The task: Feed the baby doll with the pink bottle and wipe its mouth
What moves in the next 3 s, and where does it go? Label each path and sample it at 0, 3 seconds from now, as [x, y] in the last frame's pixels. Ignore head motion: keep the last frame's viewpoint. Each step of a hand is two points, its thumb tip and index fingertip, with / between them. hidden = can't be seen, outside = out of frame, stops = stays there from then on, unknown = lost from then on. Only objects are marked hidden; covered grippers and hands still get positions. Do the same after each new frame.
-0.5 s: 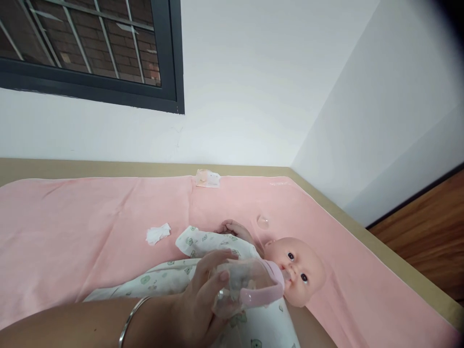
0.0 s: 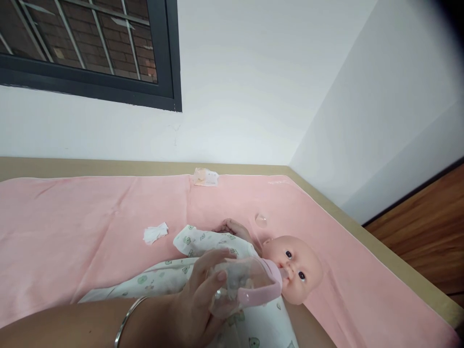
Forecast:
right hand: [268, 275]/[258, 271] [225, 221]/[217, 235]

